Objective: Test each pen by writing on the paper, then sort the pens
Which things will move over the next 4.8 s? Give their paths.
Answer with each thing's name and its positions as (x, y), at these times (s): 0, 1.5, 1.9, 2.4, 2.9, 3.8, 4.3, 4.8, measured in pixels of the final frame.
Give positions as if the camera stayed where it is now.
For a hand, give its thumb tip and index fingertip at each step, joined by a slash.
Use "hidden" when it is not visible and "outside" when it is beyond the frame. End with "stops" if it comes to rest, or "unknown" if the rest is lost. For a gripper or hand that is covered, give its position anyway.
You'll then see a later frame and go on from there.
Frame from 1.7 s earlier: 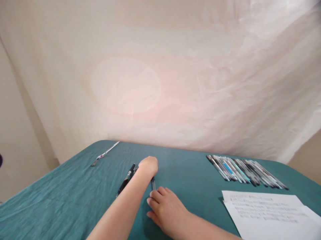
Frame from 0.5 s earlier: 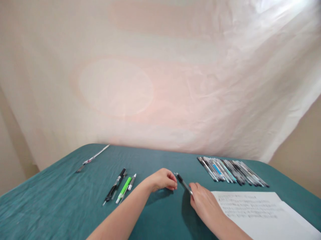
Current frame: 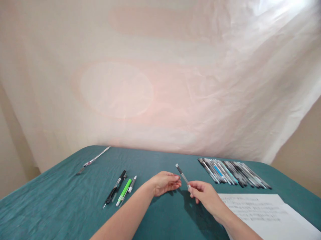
thin ink refill: hidden (162, 159) (162, 159) (163, 160) (166, 163) (172, 165) hidden hidden
left hand: (180, 178)/(181, 179) (163, 156)/(162, 160) (163, 157)/(163, 160) (163, 157)/(163, 160) (166, 160)/(165, 162) (168, 162)/(168, 164) (168, 160)/(169, 166) (172, 163)/(173, 168)

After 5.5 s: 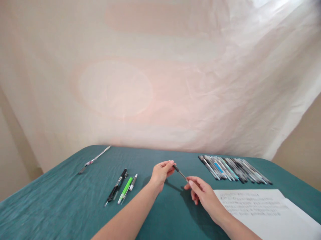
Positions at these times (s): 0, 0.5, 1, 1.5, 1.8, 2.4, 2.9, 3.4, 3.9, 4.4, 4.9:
clear pen with black grip: (183, 176) (184, 175) (183, 175) (183, 174) (183, 174) (183, 174) (199, 185) (257, 173) (312, 205) (314, 208) (314, 208)
left hand: (173, 162)/(175, 164) (172, 161)/(173, 162) (171, 160)/(172, 161) (170, 160)/(171, 160) (170, 160)/(171, 160) (170, 160)/(172, 159) (182, 166)/(184, 170) outside/(234, 226) outside/(239, 227) unknown
right hand: (191, 182)/(187, 180) (190, 183)/(188, 183) (190, 183)/(190, 185) (190, 183)/(190, 183) (191, 182)/(191, 185) (193, 180)/(190, 188) (193, 184)/(188, 175) (250, 170)/(244, 170) (286, 200)/(287, 204) (290, 203)/(294, 212) (290, 203)/(294, 212)

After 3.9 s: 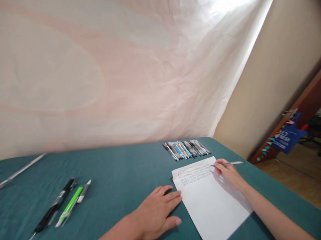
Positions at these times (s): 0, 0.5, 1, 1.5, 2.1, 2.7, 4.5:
clear pen with black grip: (227, 164) (228, 165) (228, 165) (229, 165) (229, 165) (204, 174) (205, 145)
right hand: (216, 165)/(217, 168) (218, 166)/(220, 171) (219, 166)/(220, 171) (219, 166)/(221, 171) (219, 166)/(221, 171) (189, 172)/(187, 173) (202, 143)/(203, 143)

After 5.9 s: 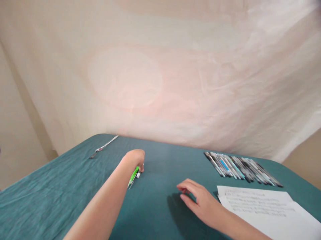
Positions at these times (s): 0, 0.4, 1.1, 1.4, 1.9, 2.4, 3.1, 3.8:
green pen barrel: (133, 177) (137, 178) (153, 183) (164, 188) (182, 188) (180, 188) (175, 174) (172, 173)
gray pen grip with white tip: (140, 171) (145, 171) (164, 179) (175, 180) (189, 179) (193, 183) (198, 184) (198, 184)
thin ink refill: hidden hidden (154, 186) (161, 184) (172, 179) (174, 177) (177, 183) (177, 191)
left hand: (141, 172)/(140, 168) (146, 174)/(147, 171) (165, 183)/(166, 179) (176, 184)/(177, 179) (190, 180)/(189, 175) (186, 180)/(185, 173) (180, 165)/(179, 159) (181, 172)/(181, 166)
right hand: (185, 197)/(177, 191) (182, 200)/(176, 200) (183, 197)/(177, 199) (184, 190)/(181, 191) (187, 182)/(185, 180) (194, 184)/(192, 174) (190, 183)/(186, 182) (183, 191)/(179, 187)

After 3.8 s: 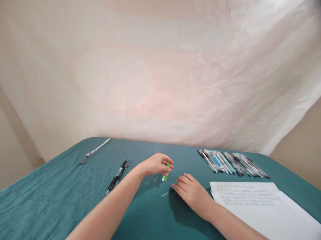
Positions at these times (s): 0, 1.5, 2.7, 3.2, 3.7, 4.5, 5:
green pen barrel: (166, 173) (173, 177) (177, 175) (176, 176) (182, 182) (184, 184) (184, 184)
thin ink refill: (171, 191) (186, 170) (176, 157) (180, 158) (190, 165) (194, 166) (190, 167)
left hand: (174, 172)/(175, 166) (182, 177)/(182, 174) (179, 168)/(178, 167) (178, 169)/(180, 166) (187, 173)/(191, 171) (189, 175)/(193, 174) (188, 174)/(192, 174)
right hand: (177, 191)/(172, 188) (193, 172)/(186, 167) (185, 182)/(189, 185) (185, 178)/(186, 182) (198, 160)/(194, 160) (202, 156)/(199, 155) (195, 163)/(192, 162)

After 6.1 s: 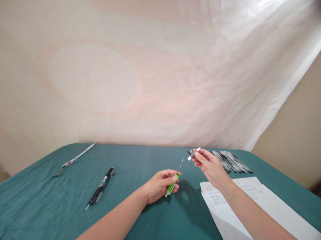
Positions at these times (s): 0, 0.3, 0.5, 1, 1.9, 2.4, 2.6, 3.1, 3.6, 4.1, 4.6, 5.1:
gray pen grip with white tip: (194, 154) (193, 154) (191, 155) (182, 167) (182, 168) (185, 163) (182, 167) (181, 169) (181, 170) (185, 165) (186, 165) (191, 158)
left hand: (177, 179)/(180, 175) (178, 180)/(181, 177) (179, 182)/(182, 178) (178, 180)/(180, 181) (178, 178)/(180, 181) (178, 181)/(177, 179) (177, 179)/(177, 179) (177, 178)/(179, 180) (177, 178)/(178, 181) (179, 182)/(180, 179) stops
right hand: (197, 154)/(193, 152) (197, 154)/(193, 152) (195, 155)/(192, 153) (185, 166)/(182, 165) (183, 167)/(184, 169) (187, 162)/(188, 164) (184, 165)/(184, 167) (181, 170)/(180, 169) (180, 171)/(181, 173) (184, 165)/(184, 168) (187, 163)/(183, 164) (194, 156)/(189, 157)

